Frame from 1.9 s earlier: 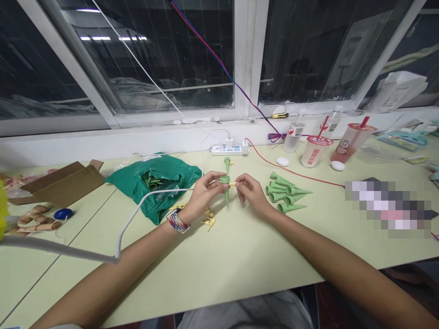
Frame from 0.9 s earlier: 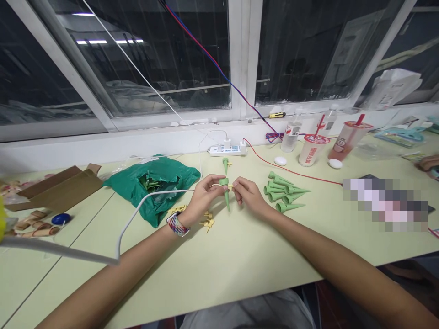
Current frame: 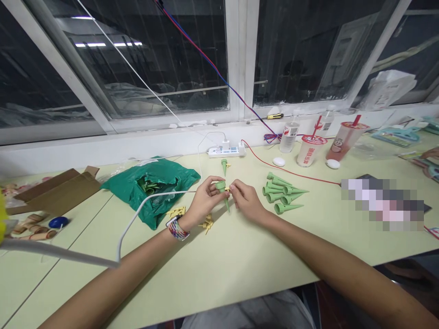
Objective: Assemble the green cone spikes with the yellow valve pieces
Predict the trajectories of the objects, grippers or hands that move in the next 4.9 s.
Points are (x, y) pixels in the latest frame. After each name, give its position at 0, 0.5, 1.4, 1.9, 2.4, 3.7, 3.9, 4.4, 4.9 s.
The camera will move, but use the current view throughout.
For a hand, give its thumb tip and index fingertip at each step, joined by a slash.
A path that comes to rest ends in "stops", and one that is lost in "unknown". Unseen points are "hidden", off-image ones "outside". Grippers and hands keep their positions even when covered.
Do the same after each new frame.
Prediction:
left hand: (231, 193)/(224, 182) (232, 195)/(225, 185) (226, 195)/(226, 184) (232, 196)/(227, 187) (232, 195)/(225, 185) (233, 194)/(225, 194) (235, 196)/(226, 195) stops
right hand: (231, 186)/(234, 197) (230, 187)/(237, 198) (230, 185)/(237, 198) (231, 189)/(236, 198) (232, 189)/(236, 198) (234, 185)/(240, 196) (234, 186)/(240, 197) (233, 186)/(240, 196) (227, 185)/(228, 185)

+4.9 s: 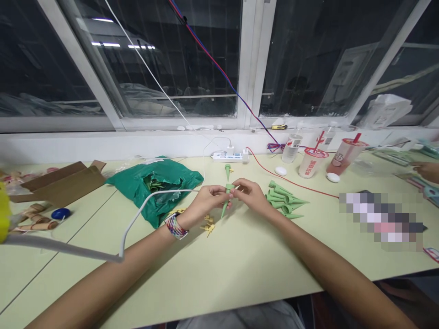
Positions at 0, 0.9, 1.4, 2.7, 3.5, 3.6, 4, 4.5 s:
green cone spike: (227, 196) (233, 174) stops
green cone spike: hidden hidden hidden hidden (244, 180) (230, 185) (218, 188) (205, 169)
left hand: (237, 198)/(232, 199) (222, 185)/(221, 184) (222, 185)/(222, 185) (225, 186)/(224, 187) (224, 183)/(221, 173) (226, 184)/(224, 172) (221, 183)/(225, 178) (205, 165)/(205, 156)
right hand: (231, 189)/(232, 189) (239, 169)/(239, 171) (238, 169)/(238, 169) (260, 169)/(258, 170) (240, 174)/(241, 166) (227, 177)/(231, 169) (224, 178)/(228, 173) (215, 222)/(215, 222)

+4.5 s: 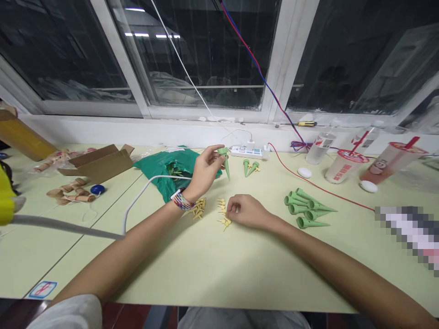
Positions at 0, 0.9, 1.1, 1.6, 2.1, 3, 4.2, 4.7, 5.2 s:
green cone spike: (226, 160) (220, 156) (221, 156) (224, 152) (235, 158) (236, 161) (240, 167) stops
yellow valve piece: hidden (203, 217) (206, 218) (216, 182) (241, 151) (243, 152) (244, 160) stops
left hand: (227, 157)/(227, 147) (222, 154)/(223, 145) (222, 154)/(224, 146) (226, 155)/(226, 144) (235, 157)/(232, 141) (239, 160)/(232, 155) (243, 169)/(233, 164) stops
right hand: (230, 214)/(230, 215) (205, 219)/(201, 216) (206, 221)/(204, 220) (215, 184)/(216, 185) (237, 152)/(244, 151) (245, 156)/(247, 152) (246, 161)/(248, 164) stops

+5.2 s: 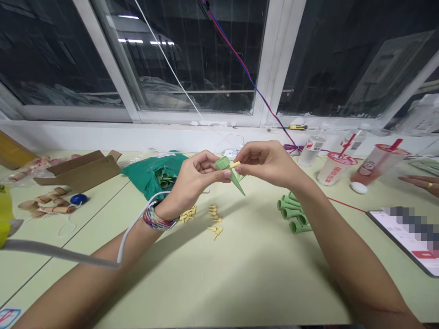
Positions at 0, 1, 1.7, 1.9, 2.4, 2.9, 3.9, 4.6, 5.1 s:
green cone spike: (229, 172) (226, 173) (227, 175) (225, 175) (214, 163) (220, 168) (221, 172) stops
yellow valve piece: (235, 164) (233, 165) (231, 169) (230, 169) (221, 157) (226, 162) (227, 166) stops
left hand: (234, 176)/(222, 167) (233, 172)/(224, 168) (233, 175)/(221, 172) (232, 174)/(223, 172) (221, 159)/(214, 159) (226, 165)/(219, 163) (232, 170)/(222, 165) (235, 174)/(220, 167) (232, 172)/(219, 168)
right hand: (233, 171)/(237, 168) (230, 170)/(234, 165) (232, 175)/(241, 168) (229, 174)/(238, 168) (227, 216)/(228, 212) (226, 219)/(224, 217) (239, 171)/(247, 169) (233, 166)/(239, 172) (237, 172)/(237, 169)

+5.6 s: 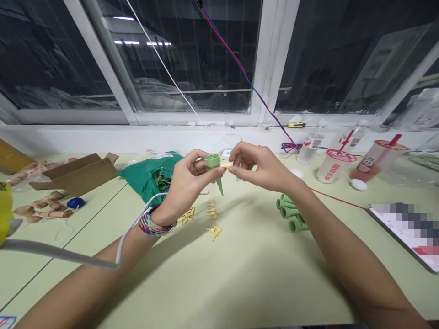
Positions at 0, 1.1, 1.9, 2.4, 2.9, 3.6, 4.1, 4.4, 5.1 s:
left hand: (227, 169)/(216, 166) (228, 170)/(226, 173) (228, 172)/(218, 175) (227, 171)/(220, 171) (221, 177)/(211, 167) (228, 169)/(218, 174) (227, 170)/(217, 162) (227, 168)/(222, 152) (229, 169)/(220, 161)
right hand: (230, 169)/(233, 168) (232, 172)/(242, 176) (227, 167)/(234, 176) (227, 165)/(233, 174) (221, 156)/(236, 172) (223, 169)/(231, 177) (223, 157)/(231, 174) (231, 155)/(237, 171) (232, 162)/(237, 174)

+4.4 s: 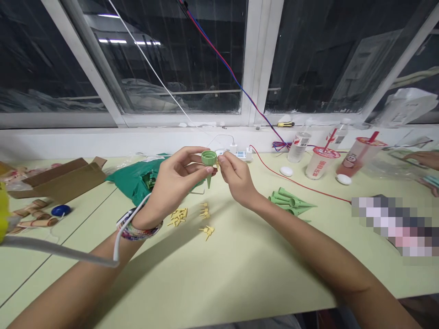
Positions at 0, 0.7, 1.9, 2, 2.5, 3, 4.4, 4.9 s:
green cone spike: (209, 164) (212, 171) (231, 172) (238, 177) (244, 179) (242, 177) stops
yellow valve piece: hidden (218, 169) (239, 170) (241, 172) (249, 178) stops
yellow valve piece: hidden hidden (241, 172) (244, 174) (252, 180) stops
left hand: (216, 169)/(211, 154) (217, 171)/(209, 163) (214, 167)/(215, 158) (213, 169)/(215, 163) (215, 172)/(217, 170) (216, 175)/(218, 173) (218, 177)/(219, 177) (219, 177)/(220, 177)
right hand: (221, 156)/(227, 172) (222, 163)/(227, 175) (234, 166)/(238, 166) (242, 170)/(246, 171) (250, 174)/(252, 176) stops

